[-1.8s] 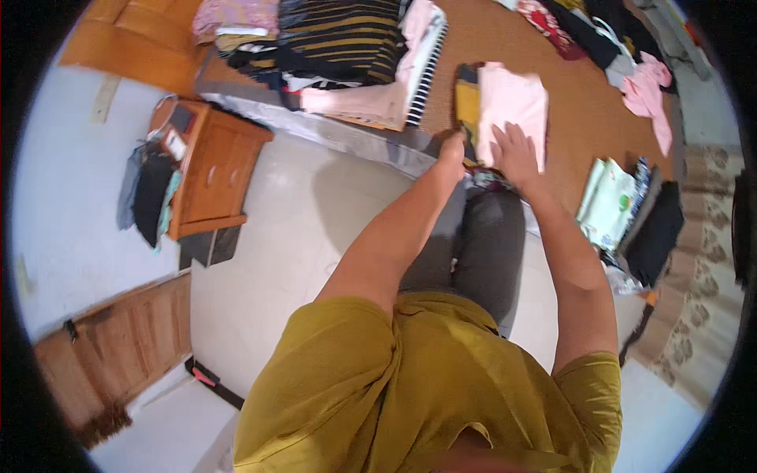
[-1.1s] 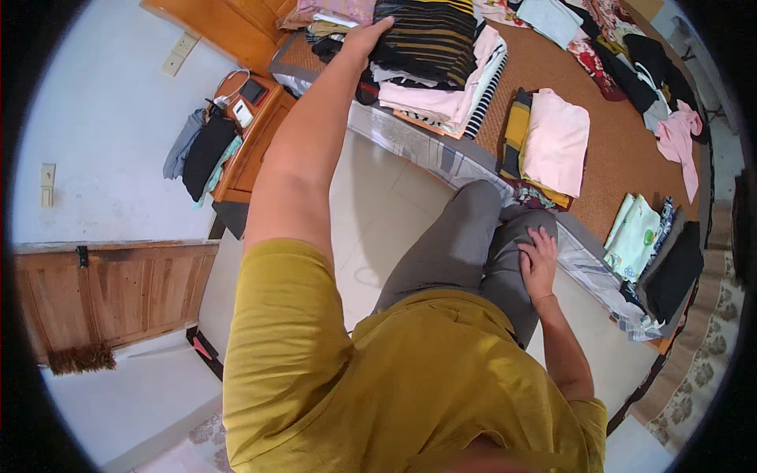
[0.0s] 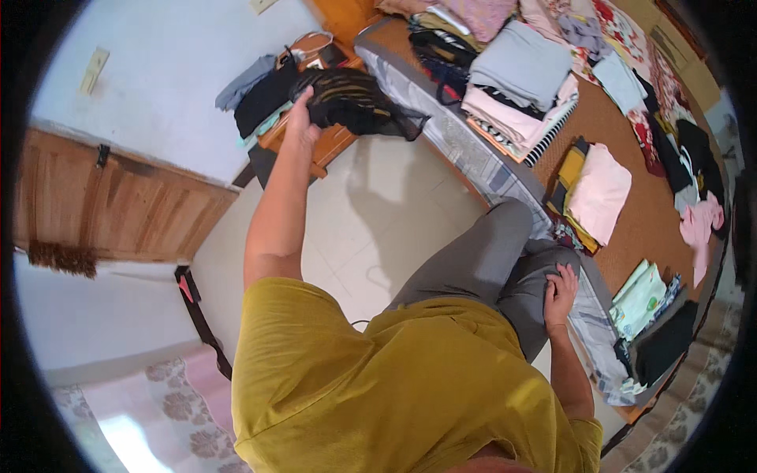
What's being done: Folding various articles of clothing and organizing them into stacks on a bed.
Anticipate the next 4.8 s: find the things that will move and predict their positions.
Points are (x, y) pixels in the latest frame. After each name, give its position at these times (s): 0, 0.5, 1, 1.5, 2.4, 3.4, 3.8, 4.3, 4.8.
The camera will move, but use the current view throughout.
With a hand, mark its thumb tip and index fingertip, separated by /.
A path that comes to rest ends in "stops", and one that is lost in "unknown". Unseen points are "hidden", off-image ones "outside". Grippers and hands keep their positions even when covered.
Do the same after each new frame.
black and yellow striped garment: (349, 102) (273, 99) stops
stack of folded pink, yellow and maroon clothes: (594, 193) (594, 193) (594, 193) (594, 193) (594, 193) (577, 207) (593, 108) (512, 63) (527, 56)
left hand: (312, 86)/(323, 84) (240, 96)/(250, 87) (322, 117)/(330, 119) (475, 233)/(472, 226) (560, 180)/(556, 185) (561, 186)/(557, 196) (598, 60)/(590, 62) (488, 45)/(479, 34) (543, 72)/(544, 58)
right hand: (554, 284)/(552, 280) (554, 285)/(553, 281) (550, 286)/(550, 282) (542, 287)/(542, 282) (590, 270)/(592, 266) (591, 226)/(575, 222) (651, 138)/(638, 126) (537, 103)/(550, 102) (541, 294)/(549, 279)

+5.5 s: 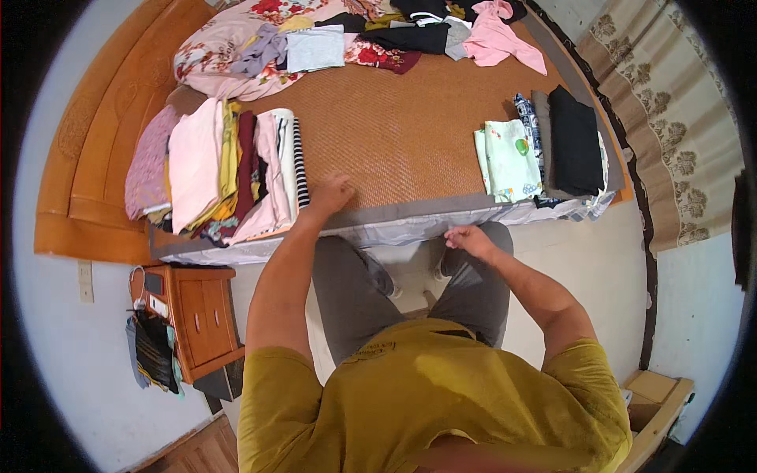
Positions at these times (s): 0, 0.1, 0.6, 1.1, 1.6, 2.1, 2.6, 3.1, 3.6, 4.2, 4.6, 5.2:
light grey printed garment: (315, 48) (315, 48) (322, 62) (334, 82) (349, 110) (425, 114) (392, 142) stops
black T-shirt with white print: (341, 21) (341, 21) (341, 21) (341, 21) (341, 21) (341, 21) (341, 21) (341, 21) (335, 21) (369, 62) (387, 76) (387, 76)
purple T-shirt with colourful print: hidden hidden hidden hidden hidden hidden hidden hidden hidden (314, 42) (310, 57) (332, 104)
left hand: (353, 192)/(350, 180) (343, 180)/(337, 167) (334, 150)/(322, 136) unknown
right hand: (450, 235)/(445, 236) (449, 210)/(443, 211) (374, 89)/(376, 99) (342, 58)/(345, 54) (421, 103)/(418, 102) (430, 58)/(421, 60) (401, 77)/(398, 64) (423, 73)/(424, 69) (424, 81)/(425, 79) (427, 78)/(429, 69) (425, 86)/(429, 80) (426, 88)/(431, 77)

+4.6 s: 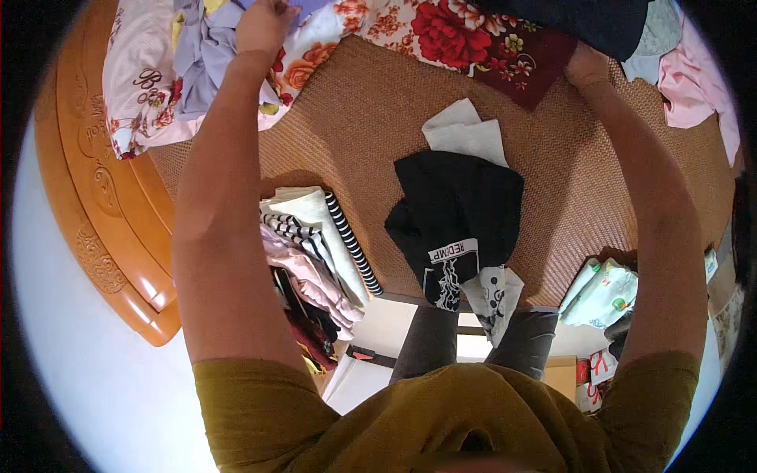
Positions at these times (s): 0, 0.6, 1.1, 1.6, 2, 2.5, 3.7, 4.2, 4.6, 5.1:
purple T-shirt with colourful print: (302, 9) (384, 200) (406, 288) stops
lilac garment: (207, 57) (207, 57) (236, 45) (412, 147) (458, 317) stops
yellow garment: hidden hidden hidden (201, 34) (201, 20) (334, 59) (423, 242) stops
plain black garment: (580, 21) (580, 21) (580, 21) (580, 21) (580, 21) (580, 21) (580, 21) (580, 21) (580, 21) (506, 196)
left hand: (288, 7)/(279, 3) (402, 295)/(405, 289) (248, 39)/(239, 42) (406, 276)/(416, 265) (258, 19)/(254, 13) (370, 147)/(381, 129) (361, 76)/(347, 56) (392, 58)/(367, 39) (395, 61)/(372, 43) (395, 60)/(373, 42)
right hand: (558, 45)/(566, 28) (558, 45)/(570, 21) (574, 50)/(581, 29) (564, 49)/(571, 30) (561, 40)/(566, 19) (555, 42)/(560, 22) (551, 115)/(558, 105) (557, 50)/(566, 37) (609, 7)/outside (616, 178)/(613, 173)

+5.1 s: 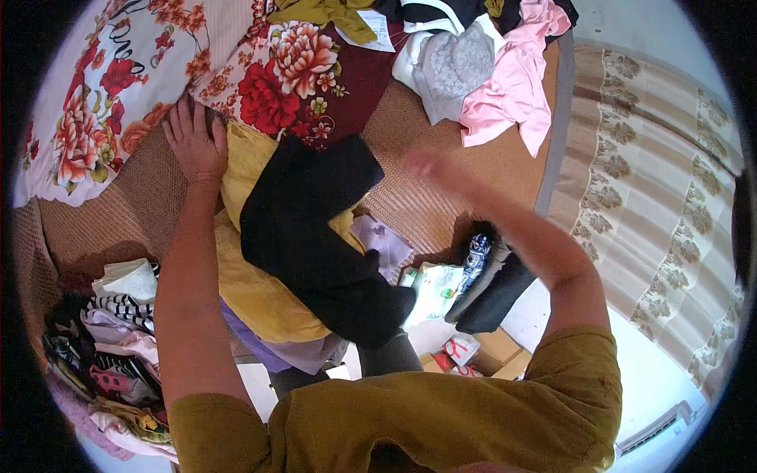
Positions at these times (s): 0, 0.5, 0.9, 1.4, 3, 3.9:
bunch of white and grey garments: (450, 65) (391, 122) (497, 242) (323, 244) stops
black garment with white trim: (432, 14) (432, 14) hidden hidden (287, 148) (303, 235)
dark navy garment: outside outside outside outside outside (534, 13)
right hand: (415, 198)/(411, 195) (415, 144)/(429, 118) (524, 201)/(500, 172) (473, 172)/(472, 160) (449, 30)/(444, 14) (516, 30)/(523, 17)

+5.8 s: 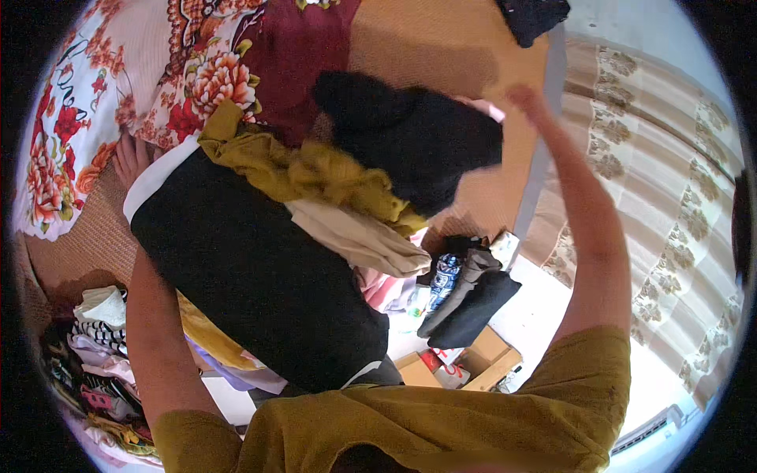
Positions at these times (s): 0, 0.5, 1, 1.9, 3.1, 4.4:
light grey printed garment: hidden hidden hidden (304, 362) (285, 346) hidden
dark navy garment: (414, 136) (396, 115) (396, 115) hidden hidden hidden
black trousers with zip pocket: (532, 18) (503, 11) (473, 40) (358, 250) hidden hidden
right hand: (487, 96)/(481, 90) (486, 32)/(481, 25) (444, 55)/(446, 52) (333, 310)/(334, 295) (285, 346)/(281, 331) unknown

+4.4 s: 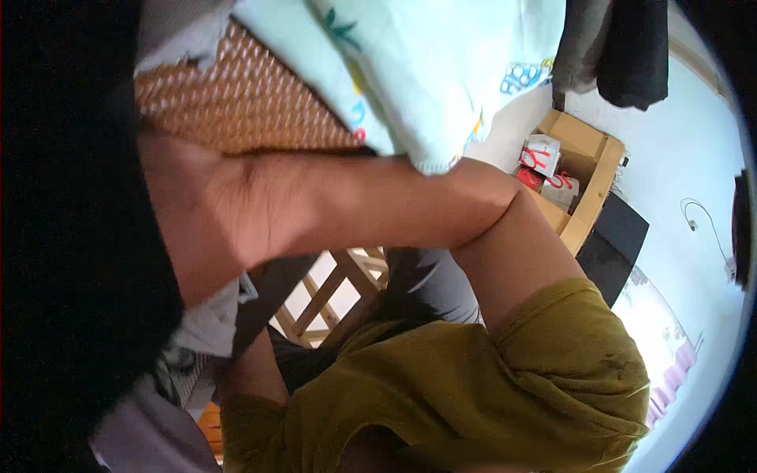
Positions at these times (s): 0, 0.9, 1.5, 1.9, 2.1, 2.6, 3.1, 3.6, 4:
black shorts: hidden hidden hidden hidden hidden (305, 238) (338, 401) outside outside
left hand: (361, 147)/(354, 128) (383, 150)/(376, 135) (377, 157)/(370, 146) (378, 162)/(372, 153) (358, 172)/(351, 164) (345, 268)/(337, 254) (329, 438)/(322, 424) outside outside

